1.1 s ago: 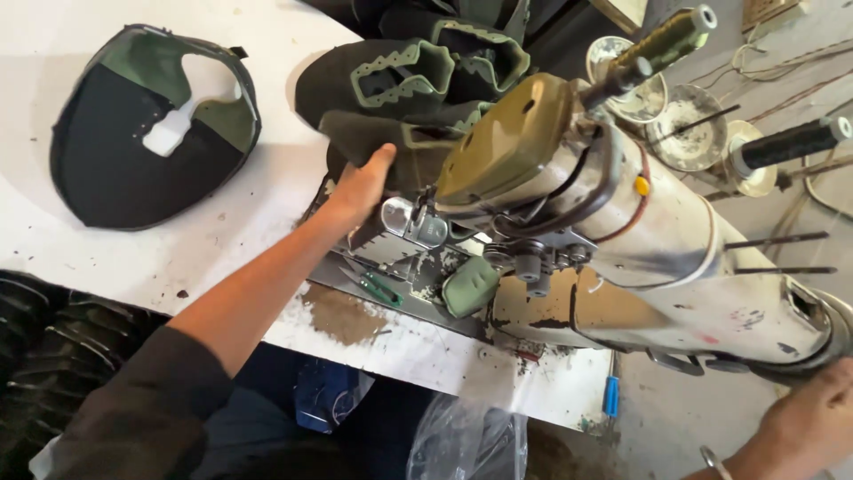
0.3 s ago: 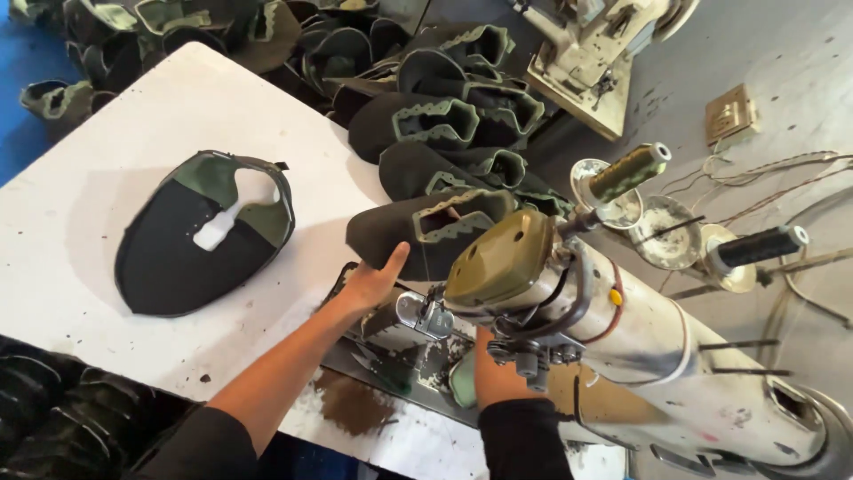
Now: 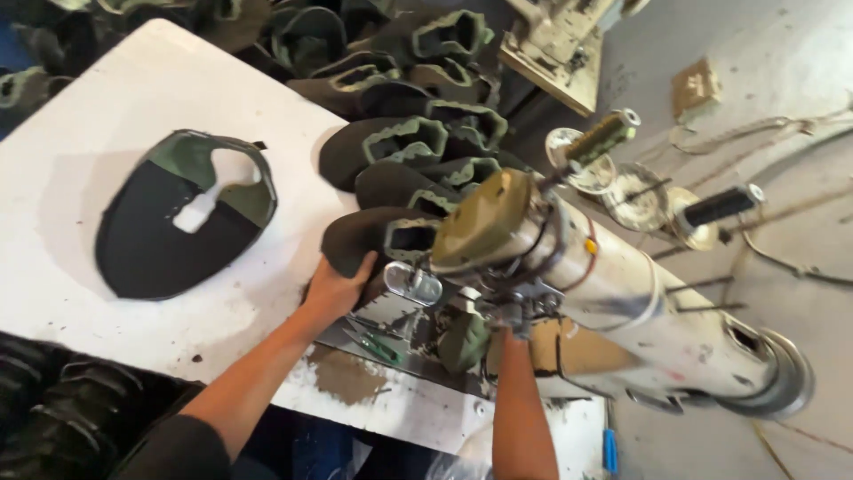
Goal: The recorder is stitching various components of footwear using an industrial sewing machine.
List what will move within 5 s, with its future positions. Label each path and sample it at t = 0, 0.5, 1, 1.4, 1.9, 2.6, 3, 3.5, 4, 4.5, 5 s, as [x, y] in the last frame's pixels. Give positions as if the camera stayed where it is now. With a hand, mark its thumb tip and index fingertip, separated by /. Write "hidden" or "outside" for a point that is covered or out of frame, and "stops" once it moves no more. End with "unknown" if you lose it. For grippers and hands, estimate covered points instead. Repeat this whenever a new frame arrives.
black shoe upper with green trim: [397, 241] [455, 287] stops
black shoe upper with green trim: [185, 215] [185, 215] [176, 251] [303, 399] [358, 424] [355, 433] [361, 435] [361, 435] [403, 378] [423, 293] [420, 289]
black and green shoe tongue: [462, 343] [475, 396] [471, 436] outside [427, 478] [403, 462] [404, 463] [408, 460] [459, 393] [491, 252] [490, 248]
left hand: [373, 256]/[366, 239] [298, 284]/[263, 239] [139, 323]/[147, 290] [211, 380]/[210, 368] [284, 399]/[302, 382] [301, 432]/[333, 421] [306, 429]/[334, 414] [312, 432]/[333, 414] [350, 383]/[367, 376] [387, 279]/[401, 269] [387, 284]/[398, 274]
right hand: [469, 299]/[483, 278] [487, 364]/[510, 351] [468, 432]/[479, 421] [496, 449]/[497, 420] [426, 441]/[421, 422] [409, 445]/[403, 413] [411, 443]/[401, 419] [421, 430]/[398, 415] [471, 398]/[454, 377] [499, 302]/[468, 293] [501, 293]/[477, 284]

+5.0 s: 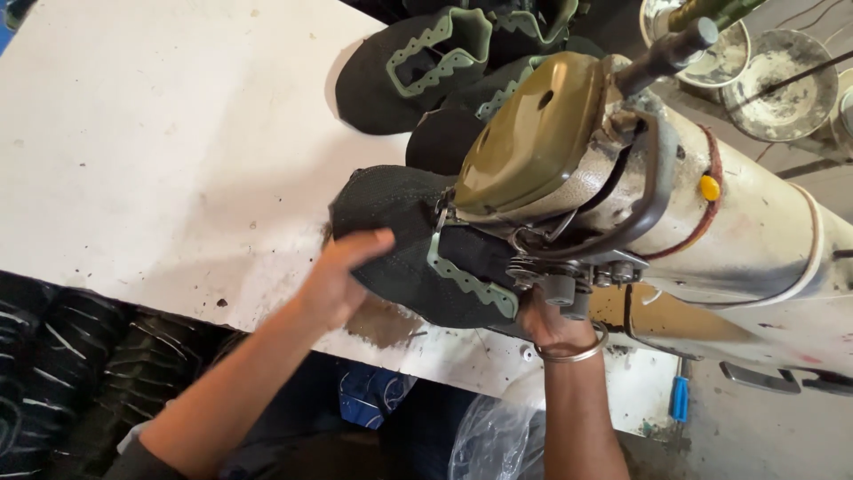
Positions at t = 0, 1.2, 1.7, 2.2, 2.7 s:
black shoe upper with green trim: [426, 248] [432, 248] [438, 244] [446, 236] [446, 237]
black and green shoe tongue: [476, 255] [473, 254] [475, 234] [487, 231] hidden
left hand: [390, 238]/[407, 220] [418, 267]/[414, 246] [428, 244]/[424, 221] [431, 240]/[427, 217] [417, 221]/[431, 218]
right hand: [548, 237]/[516, 223] [725, 359]/[740, 376] [724, 361]/[737, 380] outside outside

